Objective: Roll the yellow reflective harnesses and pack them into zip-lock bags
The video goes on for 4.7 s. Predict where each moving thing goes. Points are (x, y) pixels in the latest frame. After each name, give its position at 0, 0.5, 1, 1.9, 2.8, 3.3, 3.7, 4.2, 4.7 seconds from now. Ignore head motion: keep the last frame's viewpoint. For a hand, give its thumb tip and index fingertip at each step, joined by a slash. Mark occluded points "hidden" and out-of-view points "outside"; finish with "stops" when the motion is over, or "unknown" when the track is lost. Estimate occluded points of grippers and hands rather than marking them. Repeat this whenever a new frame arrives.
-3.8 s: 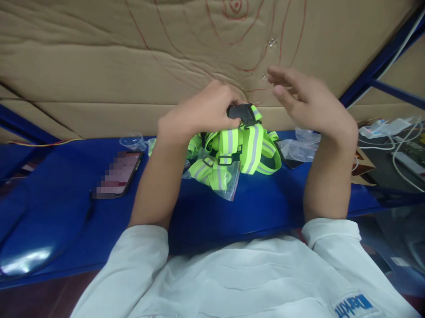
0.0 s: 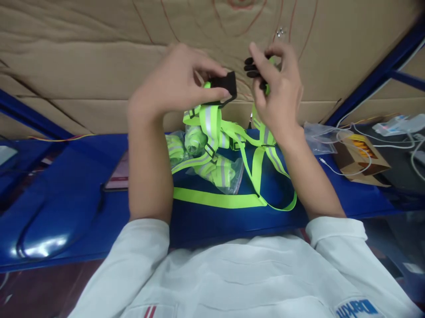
yellow reflective harness with black buckle: (234, 141) (235, 141) (236, 140) (246, 131) (248, 124) (248, 124) (244, 135) (251, 123) (260, 129)
left hand: (232, 91)/(233, 80) (230, 91)/(236, 84) (237, 89)/(237, 81) (248, 87)/(257, 45) (246, 60)/(251, 54) (265, 73)/(264, 56) (264, 90)/(265, 70) (272, 118)/(271, 98) (273, 127)/(275, 113)
right hand: (262, 84)/(250, 46) (257, 85)/(240, 51) (235, 103)/(233, 46) (258, 72)/outside (268, 59)/(263, 60) (276, 47)/(261, 45) unknown

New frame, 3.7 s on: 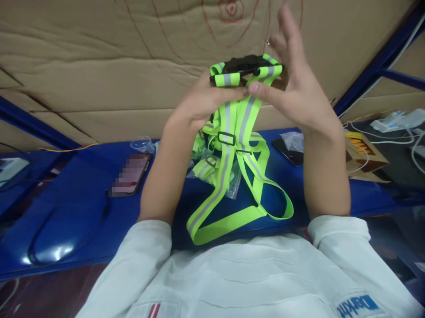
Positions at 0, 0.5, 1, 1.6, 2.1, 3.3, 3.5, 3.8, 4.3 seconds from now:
yellow reflective harness with black buckle: (239, 137) (245, 125) (253, 131) (253, 131) (247, 139) (251, 128) (253, 126) (251, 121) (271, 86)
left hand: (255, 95)/(255, 76) (264, 120)/(262, 101) (265, 128)/(268, 115) (265, 134)/(267, 116) (265, 130)/(266, 113) (269, 139)/(271, 127) (271, 136)/(275, 127) (273, 134)/(274, 125) (268, 137)/(268, 133)

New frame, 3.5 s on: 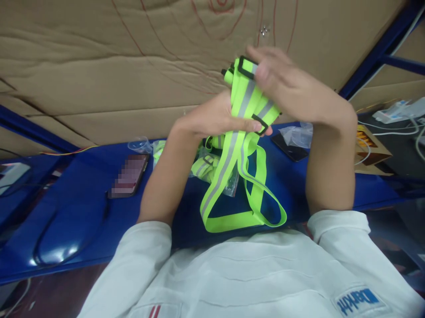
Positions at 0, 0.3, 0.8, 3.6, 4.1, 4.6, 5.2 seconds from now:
yellow reflective harness with black buckle: (247, 122) (244, 117) (264, 78) (269, 82) (265, 76) (260, 95) (242, 109)
left hand: (266, 132)/(270, 122) (267, 130)/(269, 120) (263, 133)/(264, 128) (275, 124)/(270, 105) (264, 136)/(267, 120) (260, 127)/(257, 107) (257, 116)/(250, 110)
right hand: (246, 77)/(242, 61) (240, 103)/(226, 69) (281, 22)/(270, 41) (278, 36)/(302, 67) (279, 13)/(272, 31) (266, 45)/(255, 66) (239, 71)/(239, 80)

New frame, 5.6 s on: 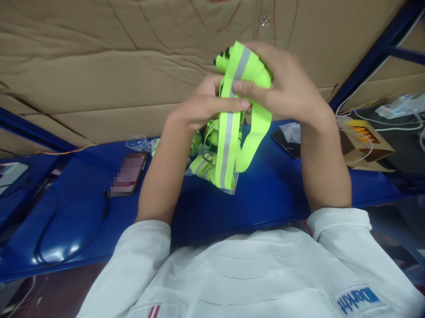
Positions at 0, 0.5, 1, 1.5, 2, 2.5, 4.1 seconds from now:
yellow reflective harness with black buckle: (242, 99) (247, 75) (257, 77) (272, 54) (250, 78) (238, 81) (255, 75)
left hand: (252, 103)/(249, 98) (261, 108)/(260, 88) (262, 125)/(258, 101) (268, 117)/(262, 118) (256, 119)/(254, 111) (254, 112)/(253, 104) (259, 130)/(263, 42)
right hand: (233, 87)/(226, 57) (235, 64)/(242, 26) (249, 43)/(278, 73) outside/(309, 43) (253, 36)/(240, 72) (245, 40)/(236, 75) (259, 47)/(260, 56)

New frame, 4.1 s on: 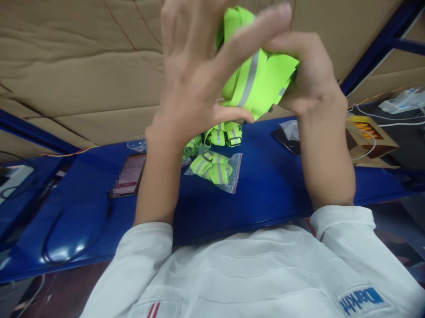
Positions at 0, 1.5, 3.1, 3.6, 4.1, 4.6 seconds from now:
yellow reflective harness with black buckle: (254, 71) hidden (230, 89) (212, 52) (198, 20) (215, 32)
clear zip-lock bag: (290, 130) (290, 130) outside outside outside (196, 6)
right hand: (257, 41)/(258, 51) (352, 72)/(330, 62) (245, 67)/(239, 66) (233, 68)/(231, 63) (203, 90)/(202, 28) (213, 66)/(208, 30)

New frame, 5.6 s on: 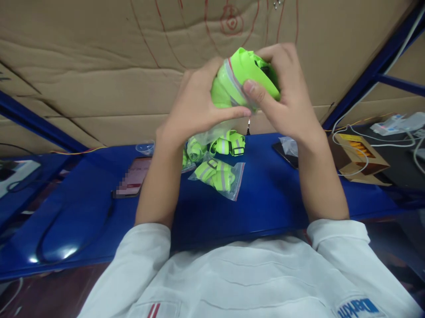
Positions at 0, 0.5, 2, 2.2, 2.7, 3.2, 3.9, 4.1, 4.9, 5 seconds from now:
yellow reflective harness with black buckle: (240, 81) (238, 101) (232, 120) (234, 121) (245, 138) (255, 152) (249, 150) (250, 150) (246, 148) (245, 149)
clear zip-lock bag: (220, 102) (219, 115) (232, 114) (237, 112) (245, 130) (255, 144) (249, 145) (250, 147) (247, 144) (247, 145)
left hand: (255, 113)/(243, 76) (256, 124)/(243, 86) (260, 114)/(254, 93) (261, 110)/(254, 85) (247, 134)/(255, 104) (241, 147)/(247, 136) (242, 136)/(240, 130) (237, 135)/(242, 134) (238, 140)/(234, 136) (236, 140)/(234, 135)

